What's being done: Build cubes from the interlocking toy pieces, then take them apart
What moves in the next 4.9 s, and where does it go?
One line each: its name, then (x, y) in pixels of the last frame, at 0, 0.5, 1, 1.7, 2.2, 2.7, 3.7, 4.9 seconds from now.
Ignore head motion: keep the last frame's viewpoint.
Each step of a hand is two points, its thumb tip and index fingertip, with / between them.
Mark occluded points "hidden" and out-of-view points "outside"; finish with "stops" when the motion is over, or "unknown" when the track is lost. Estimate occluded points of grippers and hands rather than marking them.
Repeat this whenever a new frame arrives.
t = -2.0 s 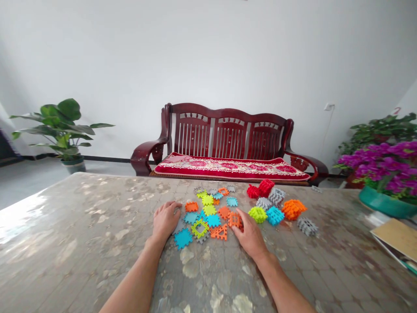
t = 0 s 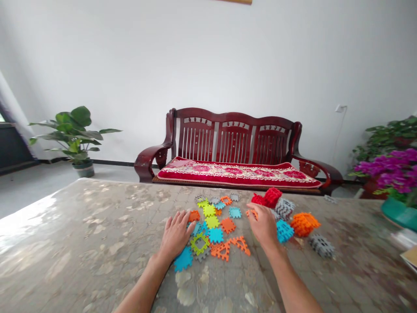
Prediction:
orange open square piece: (226, 201) (226, 201) (224, 200) (243, 203) (255, 207) hidden hidden hidden
orange solid square piece: (228, 225) (228, 225) (228, 225) (228, 225) (228, 225) (230, 224) (252, 214) (252, 214)
orange solid square piece: (194, 216) (194, 216) (194, 216) (194, 216) (194, 216) (194, 216) (194, 216) (208, 208)
left hand: (192, 223)/(191, 212) (180, 213)/(181, 208) (180, 220)/(185, 213) (182, 220)/(186, 214) (182, 220)/(186, 215) (182, 220)/(186, 215) (183, 220)/(187, 216) (185, 224)/(190, 218)
right hand: (252, 212)/(247, 205) (246, 205)/(240, 197) (230, 203)/(221, 193) (246, 205)/(237, 193) (255, 212)/(245, 201) (235, 232)/(224, 216) (257, 214)/(248, 200) (210, 208)/(206, 199)

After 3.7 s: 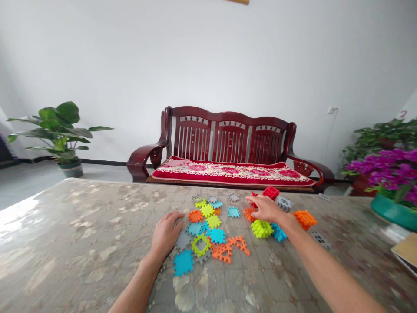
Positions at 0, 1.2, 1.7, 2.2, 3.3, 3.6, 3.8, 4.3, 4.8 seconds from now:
orange solid square piece: (195, 216) (206, 208) (224, 221) (225, 222) (247, 214) (253, 212) stops
blue solid square piece: (217, 204) (217, 204) (217, 204) (217, 204) (217, 204) (214, 203) (212, 203) (212, 212) (212, 212)
right hand: (256, 213)/(246, 199) (209, 208)/(204, 199) (222, 227)/(218, 215) (227, 229)/(218, 214) (235, 210)/(227, 198) (214, 202)/(215, 190) (210, 205)/(208, 197) (222, 197)/(219, 193) (229, 200)/(228, 196)

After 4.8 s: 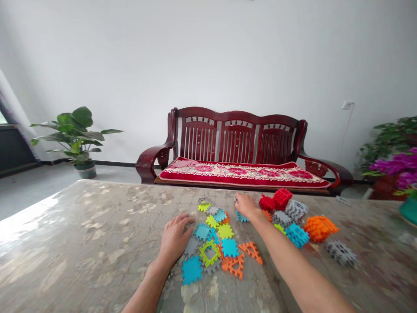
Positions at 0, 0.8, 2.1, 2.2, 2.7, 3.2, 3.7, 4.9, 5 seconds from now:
gray solid square piece: (237, 201) (247, 199) (271, 227) (296, 237) (312, 253) (310, 256) hidden (316, 260) (316, 260)
right hand: (238, 203)/(236, 198) (251, 199)/(246, 191) (270, 232)/(263, 213) (288, 240)/(284, 220) (314, 261)/(313, 234) (312, 259)/(313, 236) (305, 262)/(291, 252) (273, 271)/(261, 270) (273, 272)/(261, 271)

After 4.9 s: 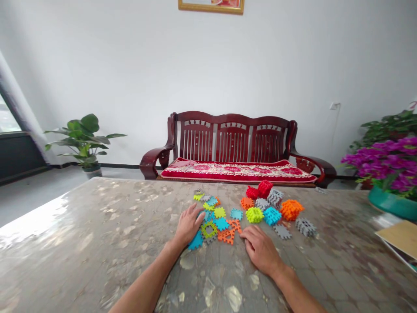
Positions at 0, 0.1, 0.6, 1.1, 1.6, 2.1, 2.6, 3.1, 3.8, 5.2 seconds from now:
gray open square piece: (199, 192) (199, 192) (197, 195) (196, 198) (215, 219) (227, 225) (232, 224) (233, 224) (239, 225) (308, 221)
gray solid square piece: (206, 197) (206, 197) (206, 198) (209, 205) (214, 215) (217, 213) (219, 214) (221, 216) (227, 221) (188, 201)
left hand: (202, 214)/(205, 210) (199, 208)/(202, 202) (203, 204)/(209, 195) (197, 198)/(201, 194) (212, 213)/(209, 212) (217, 217)/(222, 216) (219, 218)/(225, 217) (219, 218)/(227, 221) (224, 222)/(233, 226) (191, 204)/(188, 206)
right hand: (249, 240)/(240, 240) (249, 240)/(240, 240) (248, 240)/(240, 241) (248, 240)/(240, 241) (240, 235)/(236, 223) (227, 235)/(230, 214) (234, 231)/(230, 218) (236, 231)/(230, 220) (233, 236)/(238, 232) (308, 221)/(314, 219)

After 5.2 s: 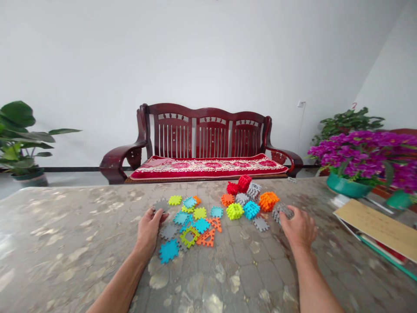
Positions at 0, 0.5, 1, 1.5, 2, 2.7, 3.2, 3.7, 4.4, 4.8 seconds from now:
gray solid square piece: (261, 224) (261, 224) (261, 224) (261, 224) (261, 224) (261, 224) (261, 224) (260, 222) (279, 214) hidden
gray solid square piece: (160, 206) (165, 207) (197, 216) (213, 229) (216, 228) (262, 216) (259, 221) (260, 219) (279, 211) (279, 212)
left hand: (165, 208)/(162, 211) (165, 208)/(164, 206) (198, 219)/(191, 217) (215, 233)/(208, 232) (213, 229)/(211, 226) (156, 212)/(157, 207) (159, 213)/(161, 209) (160, 214)/(162, 211) stops
right hand: (283, 211)/(288, 208) (279, 210)/(283, 204) (222, 228)/(224, 213) (212, 237)/(213, 214) (218, 235)/(217, 211) (261, 217)/(266, 211) (260, 223)/(264, 218) (265, 225)/(266, 217) (281, 214)/(290, 201) (276, 206)/(272, 197)

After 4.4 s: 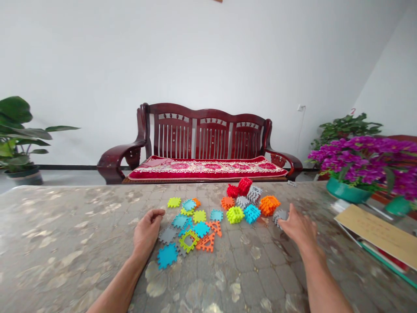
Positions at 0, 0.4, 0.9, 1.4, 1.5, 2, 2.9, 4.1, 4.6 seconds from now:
lime green open square piece: (189, 241) (189, 241) (189, 241) (189, 241) (189, 241) (189, 241) (188, 243) (211, 217) (211, 217)
left hand: (160, 216)/(162, 214) (160, 217)/(163, 214) (162, 218)/(166, 215) (162, 219)/(168, 215) (162, 219)/(168, 215) (162, 219)/(169, 215) (170, 239)/(166, 228) (158, 216)/(162, 213) (158, 218)/(163, 215)
right hand: (282, 218)/(291, 205) (277, 211)/(274, 201) (204, 250)/(200, 227) (205, 248)/(203, 229) (205, 248)/(205, 226) (201, 246)/(202, 229) (189, 252)/(185, 245) (192, 257)/(183, 243) (186, 266)/(182, 251)

